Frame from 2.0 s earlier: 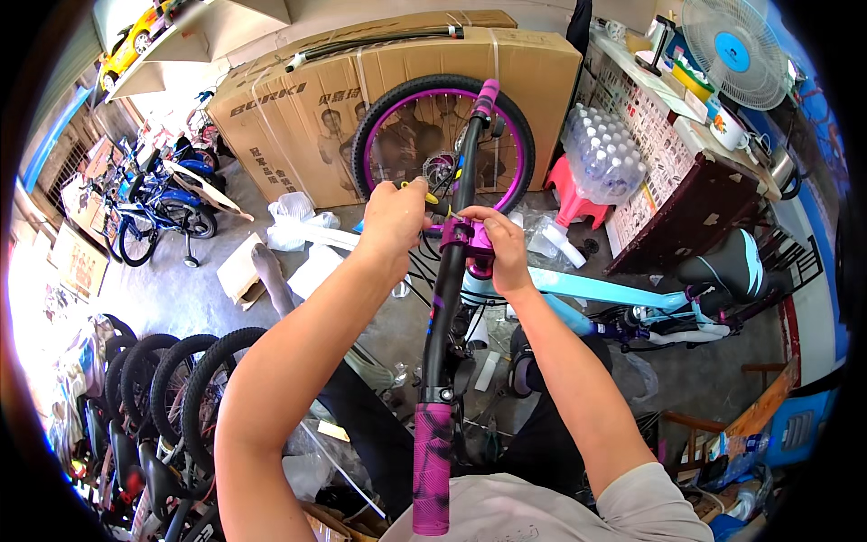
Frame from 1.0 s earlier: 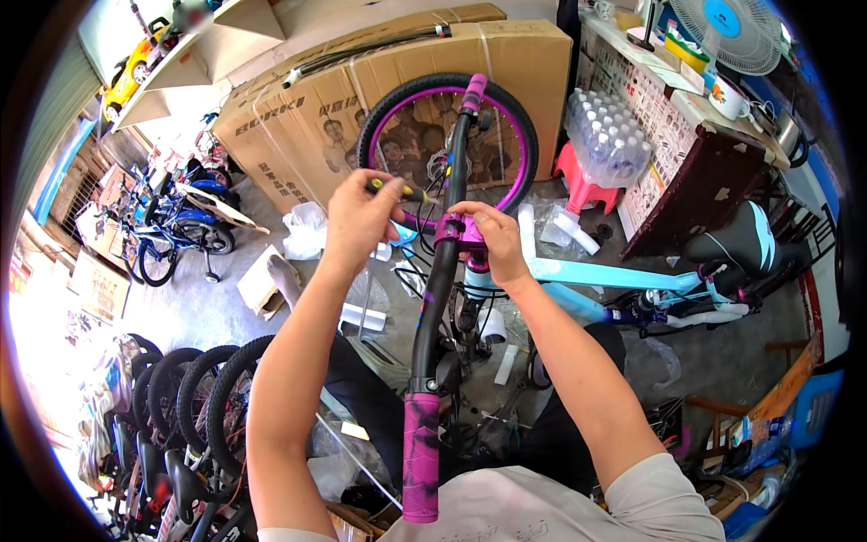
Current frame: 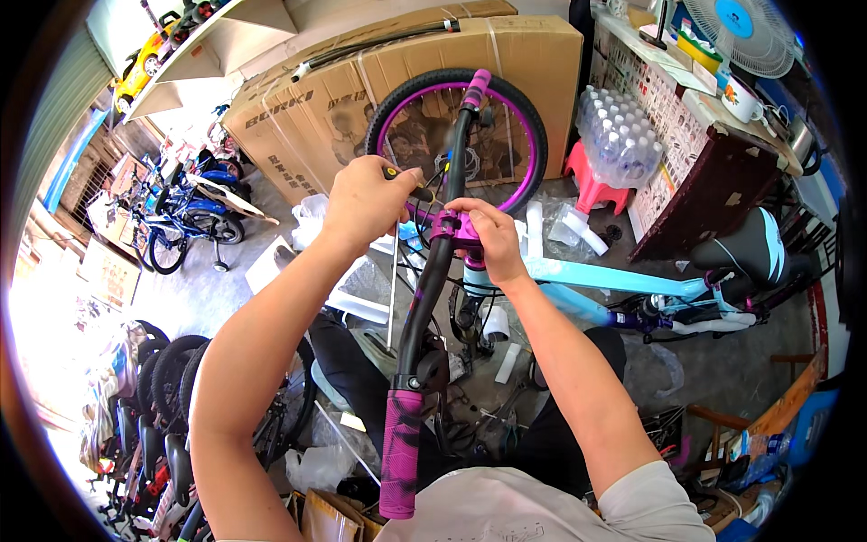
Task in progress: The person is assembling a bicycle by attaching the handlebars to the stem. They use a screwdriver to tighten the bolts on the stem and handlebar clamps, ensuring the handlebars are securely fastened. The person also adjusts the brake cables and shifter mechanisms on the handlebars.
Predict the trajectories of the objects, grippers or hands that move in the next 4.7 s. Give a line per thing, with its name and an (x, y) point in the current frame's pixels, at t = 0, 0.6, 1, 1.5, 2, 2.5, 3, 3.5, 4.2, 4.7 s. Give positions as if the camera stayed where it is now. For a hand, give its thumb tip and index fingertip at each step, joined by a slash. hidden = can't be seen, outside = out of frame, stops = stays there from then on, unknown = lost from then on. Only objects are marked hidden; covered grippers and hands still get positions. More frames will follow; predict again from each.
black and yellow T-handle hex key: (404, 183) (401, 201) (411, 201) (403, 196) (415, 194) (412, 190) (412, 195) (411, 193) (402, 211) (391, 229)
left hand: (415, 171)/(403, 193) (403, 184)/(400, 205) (400, 194)/(405, 201) (402, 185)/(393, 196) (412, 183)/(400, 190) (413, 180)/(400, 186) (412, 176)/(404, 191) (414, 174)/(402, 192) (419, 183)/(423, 201) (405, 212)/(390, 220)

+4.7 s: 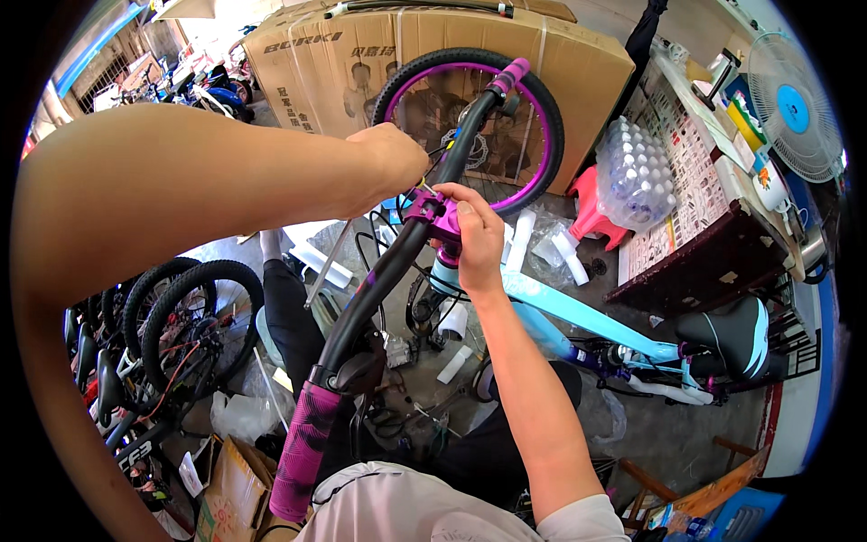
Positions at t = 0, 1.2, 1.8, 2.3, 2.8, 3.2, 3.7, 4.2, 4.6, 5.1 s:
black and yellow T-handle hex key: (379, 194) (414, 169) (414, 170) (412, 171) (411, 166) (407, 167) (401, 178) (401, 180) (398, 189) (394, 186)
left hand: (399, 181)/(381, 184) (428, 155)/(399, 164) (429, 158)/(405, 162) (424, 158)/(408, 159) (422, 152)/(411, 159) (411, 157)/(408, 155) (407, 162)/(399, 174) (408, 163)/(398, 175) (403, 173)/(392, 184) (396, 176)/(394, 181)

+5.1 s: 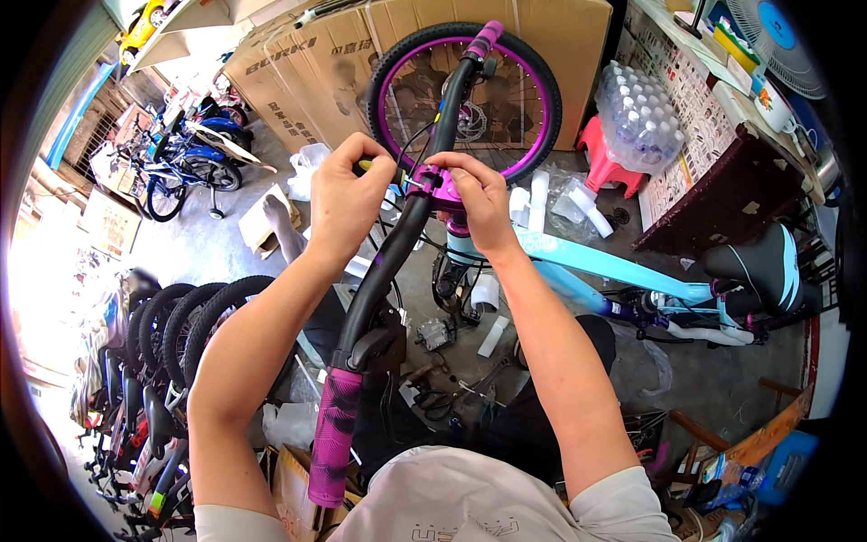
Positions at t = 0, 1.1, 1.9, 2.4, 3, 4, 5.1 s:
light blue bicycle with black handlebar and purple grips: (534, 244) (535, 244) (541, 247) (542, 251) (538, 247) (526, 257) (556, 261)
black and yellow T-handle hex key: (383, 171) (387, 173) (293, 172) hidden hidden hidden (457, 345)
left hand: (383, 161)/(383, 166) (390, 163)/(389, 166) (290, 160)/(293, 156) (451, 360)/(450, 351) (458, 371)/(443, 360) (309, 378)/(409, 353) (314, 398)/(331, 378)
right hand: (453, 171)/(429, 168) (462, 173)/(437, 168) (466, 165)/(439, 157) (464, 166)/(435, 156) (463, 167)/(436, 158) (466, 168)/(440, 160) (486, 239)/(492, 222)

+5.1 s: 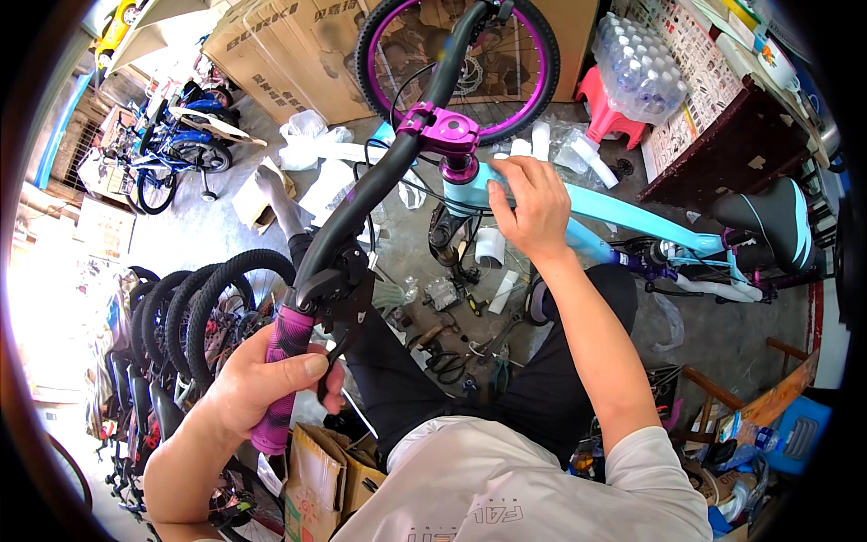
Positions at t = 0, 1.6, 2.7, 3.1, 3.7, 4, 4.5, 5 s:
light blue bicycle with black handlebar and purple grips: (576, 201) (579, 199) (573, 200) (570, 200) (563, 198) (523, 188) (546, 178) (540, 175)
left hand: (321, 369)/(339, 345) (301, 355)/(328, 326) (338, 301)/(349, 296) (327, 295)/(342, 297) (253, 311)/(302, 321) (272, 314)/(294, 313) (396, 360)/(406, 361) (420, 363)/(425, 363)
right hand: (495, 184)/(501, 164) (494, 185)/(498, 165) (470, 193)/(481, 168) (469, 191)/(484, 170) (474, 191)/(485, 168) (586, 201)/(591, 176) (699, 256)/(709, 256) (694, 243)/(700, 237)

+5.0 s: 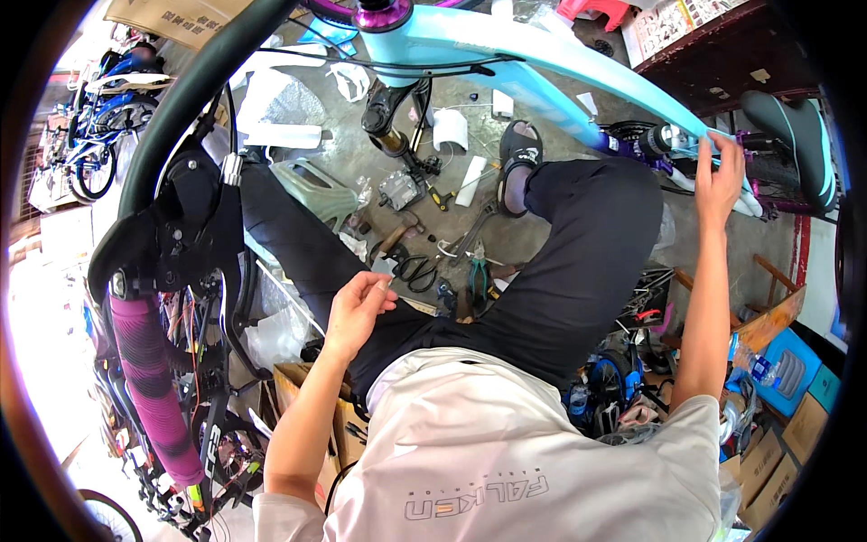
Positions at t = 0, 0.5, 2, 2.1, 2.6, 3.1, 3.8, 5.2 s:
light blue bicycle with black handlebar and purple grips: (508, 38) (513, 39) (542, 49) (542, 49) (542, 49) (542, 49) (542, 49) (528, 52)
black and yellow T-handle hex key: hidden hidden hidden hidden hidden (656, 298) (332, 231) (74, 232)
left hand: (382, 283)/(388, 280) (297, 218)/(252, 226) (281, 216)/(242, 225) (277, 217)/(238, 227) (270, 219)/(235, 231) (280, 223)/(243, 231) (354, 253)/(356, 221) (95, 254)/(65, 165)
right hand: (704, 138)/(710, 133) (659, 66)/(654, 77) (594, 338)/(601, 335) (596, 330)/(603, 326) (619, 283)/(625, 284) (650, 294)/(656, 289) (411, 288)/(381, 272) (232, 274)/(166, 170)

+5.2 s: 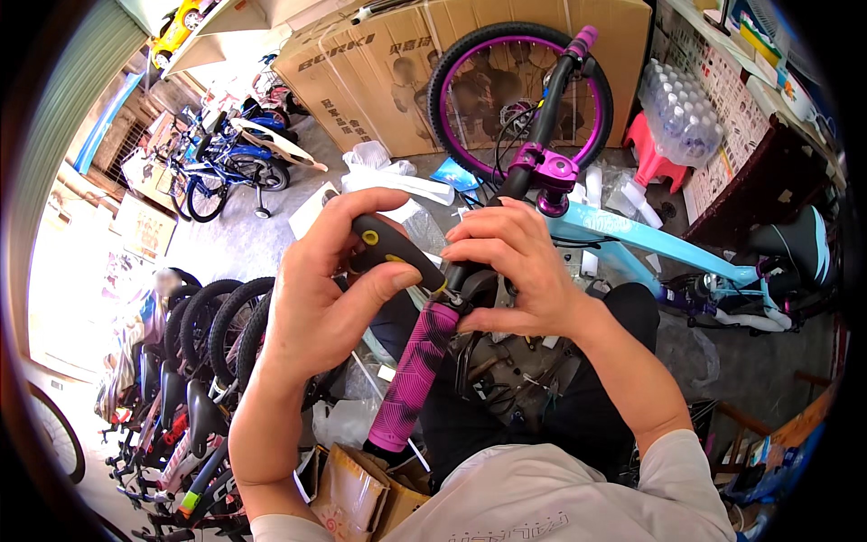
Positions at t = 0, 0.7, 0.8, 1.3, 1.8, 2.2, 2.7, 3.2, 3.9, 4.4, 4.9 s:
light blue bicycle with black handlebar and purple grips: (616, 229) (617, 229) (620, 229) (607, 226) (607, 226) (598, 223) (605, 225) stops
black and yellow T-handle hex key: (389, 249) (398, 253) (388, 257) (365, 257) (358, 265) (396, 270) (401, 275) (444, 284) (430, 297) (436, 305) (450, 310)
left hand: (410, 273)/(396, 206) (389, 261)/(407, 208) (367, 232)/(383, 201) (332, 226)/(328, 240) (288, 419)/(270, 384) (350, 482)/(324, 439) (341, 433)/(329, 382) (404, 418)/(403, 409) (393, 385)/(386, 305) (442, 358)/(454, 270) (444, 355)/(461, 290)
right hand: (459, 328)/(453, 254) (473, 325)/(451, 262) (473, 325)/(460, 261) (460, 324)/(459, 257) (453, 319)/(453, 251) (460, 322)/(456, 254) (466, 322)/(445, 258) (461, 317)/(451, 255) (457, 299)/(437, 245) (371, 512)/(313, 499) outside/(396, 523)

